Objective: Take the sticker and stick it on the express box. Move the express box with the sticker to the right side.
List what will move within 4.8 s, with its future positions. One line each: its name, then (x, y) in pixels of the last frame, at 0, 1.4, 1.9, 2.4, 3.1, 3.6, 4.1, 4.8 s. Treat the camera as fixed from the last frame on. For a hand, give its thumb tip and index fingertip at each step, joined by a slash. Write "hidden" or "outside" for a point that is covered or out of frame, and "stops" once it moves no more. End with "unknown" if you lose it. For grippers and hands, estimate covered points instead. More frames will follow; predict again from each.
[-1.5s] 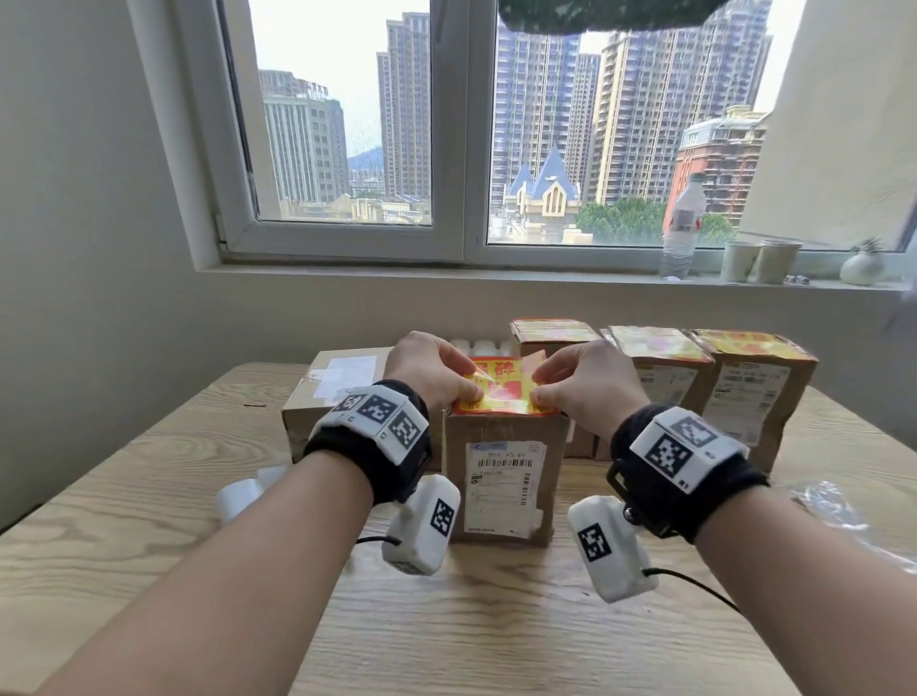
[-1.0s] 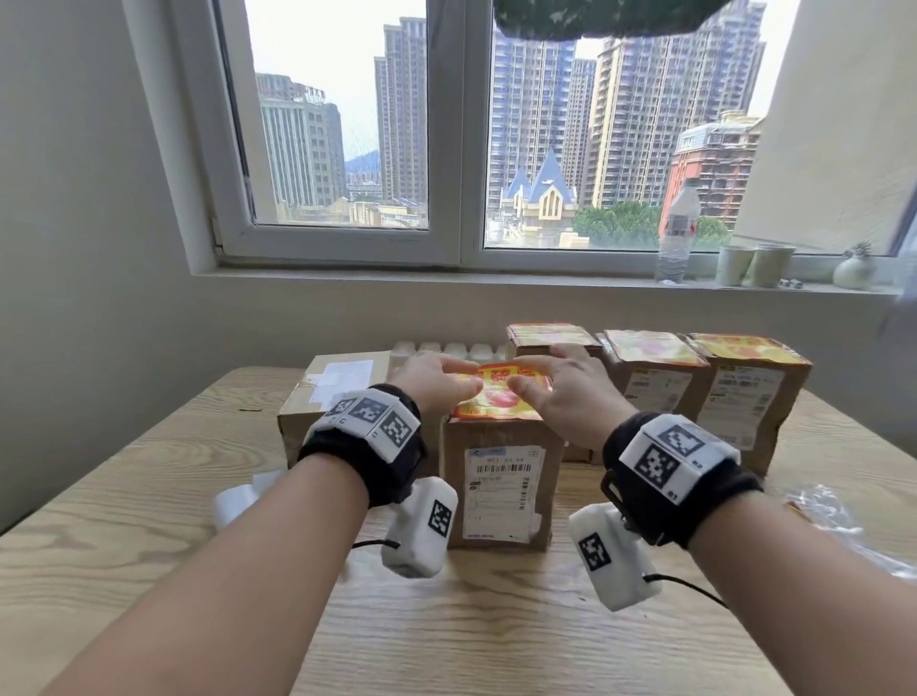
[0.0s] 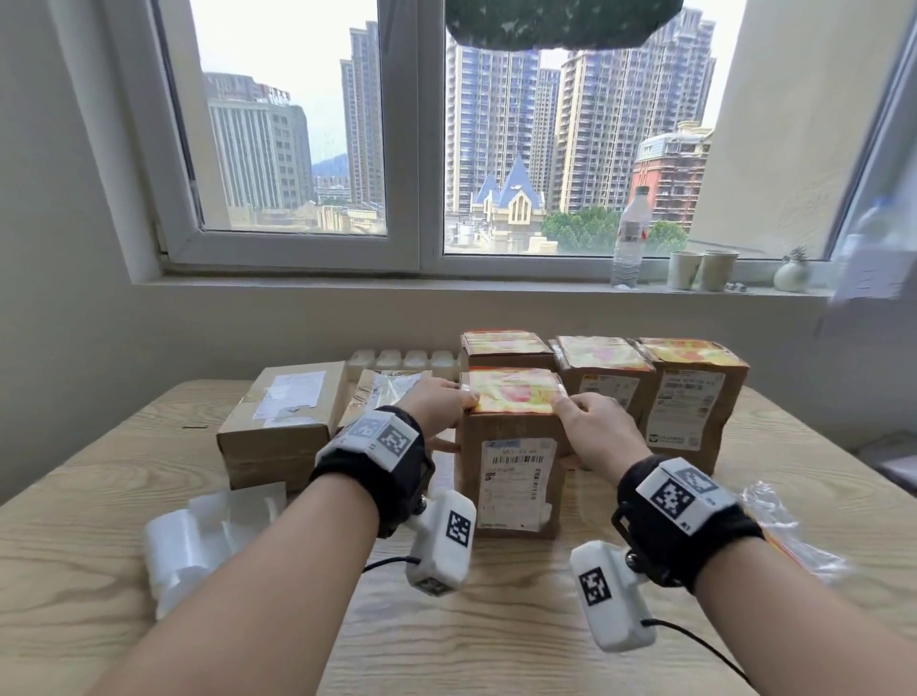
cardboard box with worn label: (380, 402) (381, 430) (380, 445) (371, 475) (374, 460) (379, 498) (397, 499) (392, 513)
left hand: (478, 394)/(479, 399) (357, 413)/(357, 392) (347, 429)/(344, 406) (343, 464)/(338, 472) (339, 486)/(346, 471) (339, 529)/(346, 454) (359, 534)/(353, 447) (357, 412)/(318, 362)
right hand: (556, 388)/(554, 411) (392, 418)/(407, 398) (408, 441)/(427, 422) (401, 460)/(409, 478) (403, 504)/(423, 453) (418, 515)/(434, 470) (439, 519)/(450, 473) (466, 506)/(466, 477)

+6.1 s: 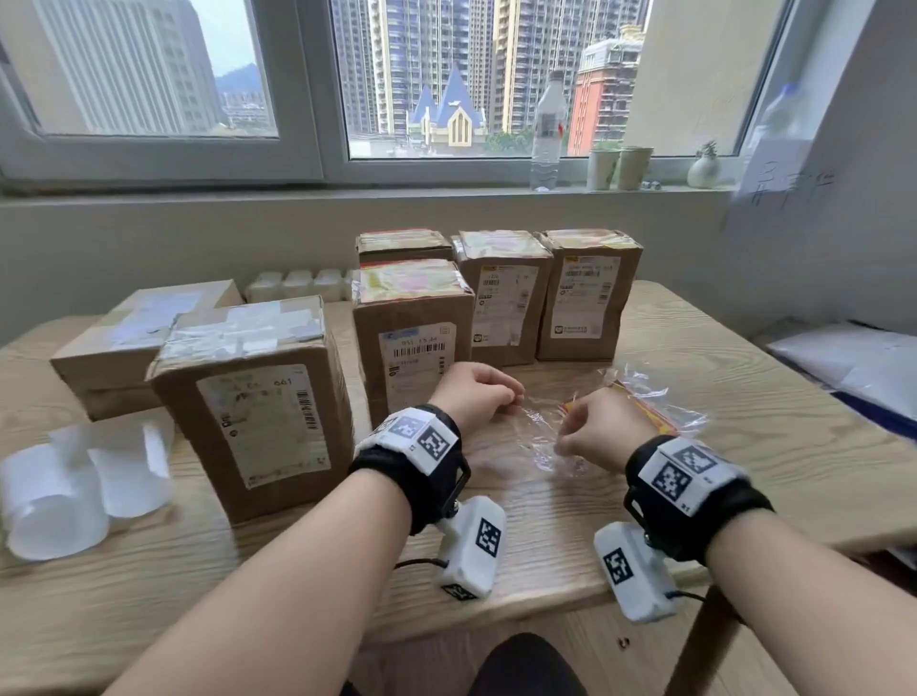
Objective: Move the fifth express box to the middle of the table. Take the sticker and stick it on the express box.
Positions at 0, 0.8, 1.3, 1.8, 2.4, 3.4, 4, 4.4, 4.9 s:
yellow and red fragile sticker: hidden hidden hidden (574, 453) (551, 432) (508, 392) (526, 334) (536, 319) (511, 348)
clear plastic bag of stickers: (609, 419) (588, 446) (574, 459) (572, 459) (571, 462) (586, 445) (568, 448) stops
left hand: (504, 396)/(524, 396) (491, 435)/(515, 424) (510, 434)/(519, 440) (511, 443)/(514, 439) (504, 407)/(512, 417) (490, 330)/(487, 336) (475, 294)/(467, 318) (482, 359)/(484, 360) (475, 336)/(485, 340)
right hand: (552, 449)/(559, 444) (572, 374)/(579, 394) (599, 450)/(623, 437) (591, 431)/(589, 410) (601, 417)/(598, 398) (606, 380)/(613, 357) (544, 323)/(564, 301) (556, 314)/(576, 294) (554, 340)/(585, 305)

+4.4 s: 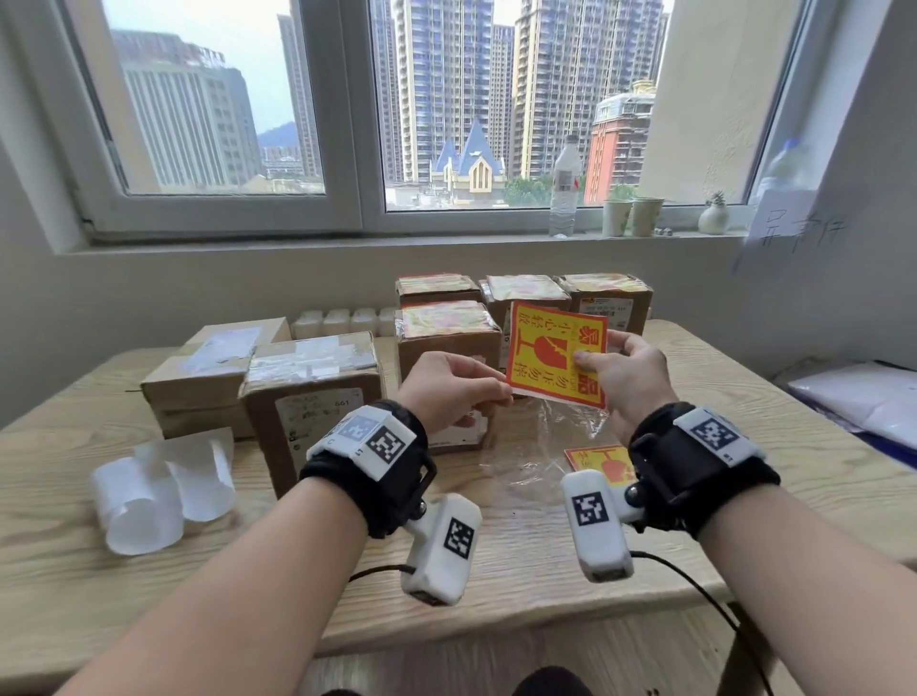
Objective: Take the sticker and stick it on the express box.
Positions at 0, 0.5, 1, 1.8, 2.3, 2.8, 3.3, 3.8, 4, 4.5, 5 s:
yellow and red fragile sticker: (556, 353) (535, 377) (542, 382) (536, 385) (552, 335) (496, 265) (394, 260) (387, 259) (373, 262) (307, 229) (298, 279)
white sticker backing paper: hidden hidden hidden hidden (529, 328) (462, 257) (223, 244) (79, 427) (106, 510) stops
left hand: (509, 386)/(511, 387) (503, 366)/(512, 370) (527, 345)/(532, 346) (537, 342)/(537, 343) (504, 310)/(504, 307) (471, 272)/(462, 245) (245, 272)/(259, 239) (109, 421)/(107, 401) (148, 403)/(138, 389) (207, 266)/(213, 276) (255, 293)/(255, 274)
right hand: (574, 348)/(591, 331) (572, 372)/(600, 341) (539, 339)/(533, 339) (546, 333)/(541, 338) (568, 306)/(557, 317) (519, 244)/(501, 264) (460, 240)/(442, 259) (420, 233)/(404, 245) (408, 233)/(396, 244) (364, 252)/(351, 239) (350, 276)/(342, 269)

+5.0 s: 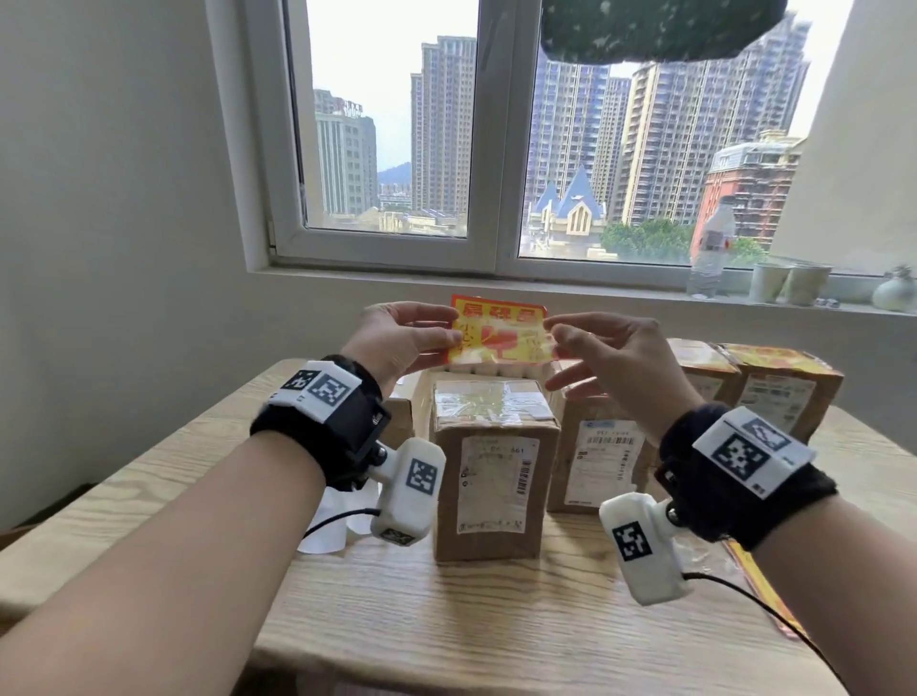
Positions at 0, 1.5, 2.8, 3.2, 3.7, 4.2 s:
cardboard box with worn label: (491, 472) (491, 472) (491, 472) (491, 476) (553, 425) (837, 344)
yellow and red fragile sticker: (500, 332) (491, 398) (489, 401) (491, 402) (552, 291) (817, 239)
left hand: (460, 340)/(457, 321) (471, 407)/(462, 383) (466, 398)/(449, 359) (431, 472)/(441, 393) (511, 357)/(484, 307) (747, 327)/(710, 248)
right hand: (554, 335)/(542, 327) (535, 394)/(521, 394) (514, 397)/(518, 384) (558, 450)/(539, 429) (607, 320)/(608, 330) (884, 250)/(874, 239)

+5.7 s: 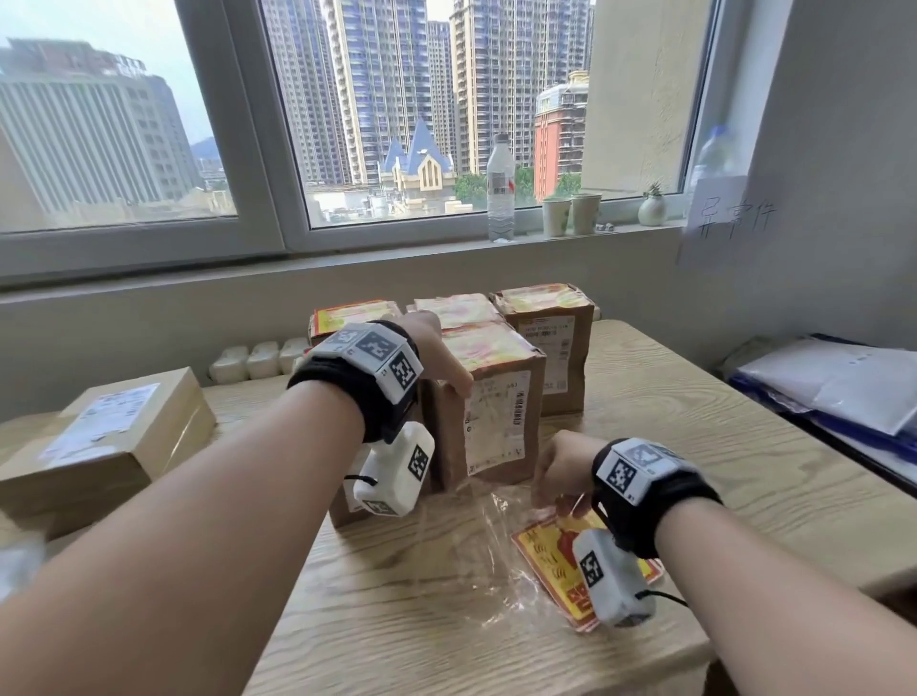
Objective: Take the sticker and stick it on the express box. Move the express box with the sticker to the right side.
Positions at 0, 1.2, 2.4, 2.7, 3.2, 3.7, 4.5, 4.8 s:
yellow and red fragile sticker: hidden hidden (388, 602) (365, 587) (243, 545) (317, 522) (410, 649) (396, 656)
clear plastic bag of stickers: (559, 563) (351, 636) (377, 613) (393, 614) (381, 606) (353, 606) stops
left hand: (476, 391)/(439, 349) (221, 573)/(242, 573) (328, 554)/(336, 552) (327, 534)/(326, 535) (240, 466)/(242, 460) (263, 468)/(265, 470) (157, 510)/(163, 510) (196, 514)/(198, 520)
right hand: (544, 503)/(540, 503) (409, 516)/(413, 517) (424, 568)/(433, 545) (441, 570)/(441, 548) (411, 540)/(411, 533) (351, 470)/(363, 480) (312, 528)/(341, 529) (371, 627)/(371, 606)

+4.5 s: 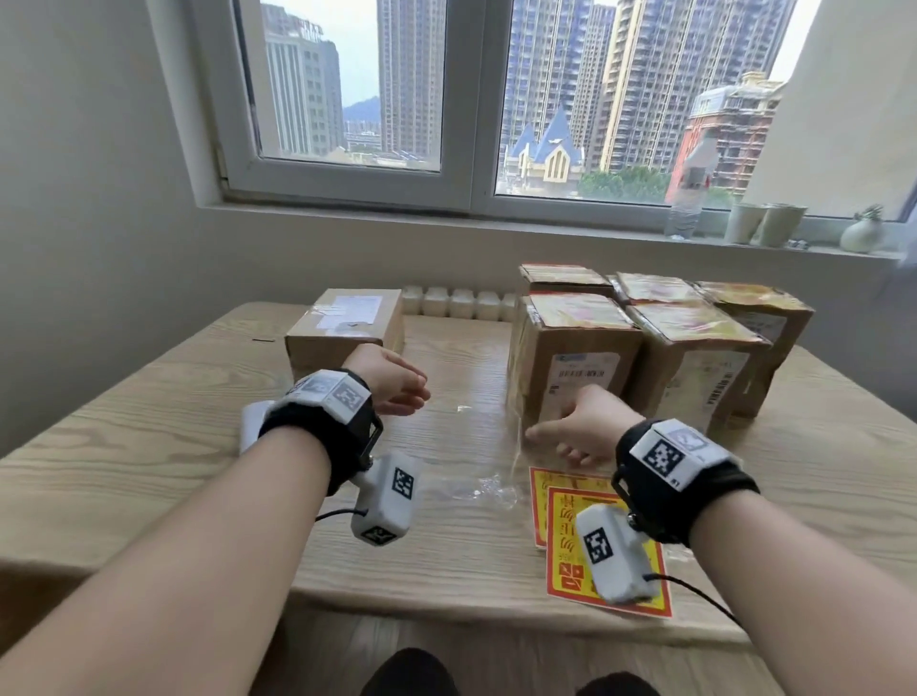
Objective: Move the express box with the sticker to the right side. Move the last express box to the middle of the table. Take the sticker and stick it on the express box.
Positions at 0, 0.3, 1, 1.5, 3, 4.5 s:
light cardboard box with white label: (344, 333) (344, 333) (344, 333) (344, 333) (429, 362) (432, 351)
yellow and red fragile sticker: (605, 552) (592, 553) (602, 559) (600, 555) (600, 555) (604, 443)
left hand: (417, 385)/(423, 386) (442, 397)/(445, 401) (480, 409)/(483, 409) (330, 321)/(337, 317) (399, 391)/(382, 364) (505, 470)/(524, 458)
right hand: (528, 434)/(550, 443) (564, 527)/(560, 513) (574, 501)/(582, 492) (428, 349)/(434, 360) (455, 375)/(451, 377) (608, 423)/(610, 422)

